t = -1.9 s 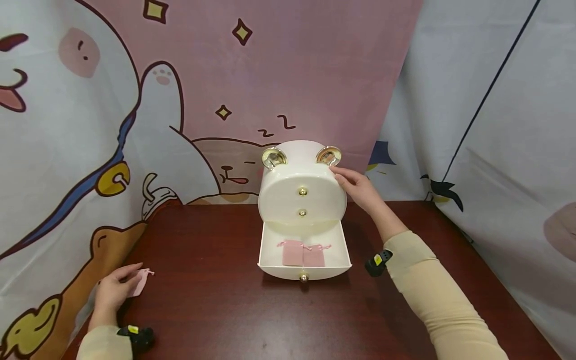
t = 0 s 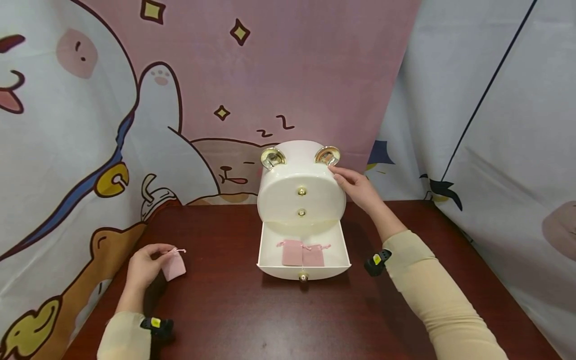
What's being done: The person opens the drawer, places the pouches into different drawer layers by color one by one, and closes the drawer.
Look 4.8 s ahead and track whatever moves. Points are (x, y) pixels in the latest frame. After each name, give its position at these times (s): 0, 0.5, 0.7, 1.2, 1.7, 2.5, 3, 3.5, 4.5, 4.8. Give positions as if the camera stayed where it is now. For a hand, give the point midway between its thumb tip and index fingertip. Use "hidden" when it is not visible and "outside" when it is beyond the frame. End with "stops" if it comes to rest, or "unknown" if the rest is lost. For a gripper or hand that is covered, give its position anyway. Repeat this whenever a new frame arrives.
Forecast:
pink drawstring pouch: (173, 265) (203, 254) (214, 249) (244, 241) (274, 241) (297, 252) stops
left hand: (177, 252) (208, 241) (222, 236) (254, 227) (286, 227) (305, 225) (308, 234) (308, 254) (311, 283) (313, 283)

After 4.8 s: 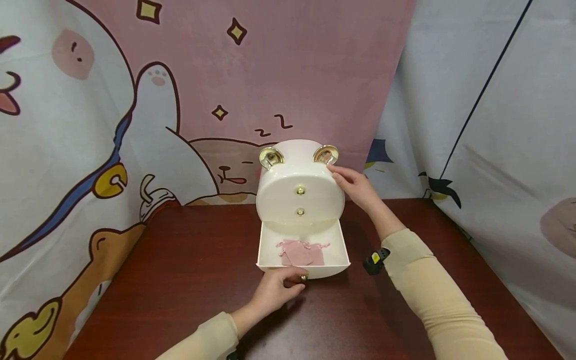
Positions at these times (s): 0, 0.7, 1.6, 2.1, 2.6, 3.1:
cream drawer with gold knob: (303, 255) (302, 247) (301, 233) (301, 229) stops
left hand: (312, 282) (311, 269) (310, 246) (309, 238) (309, 233) (309, 232)

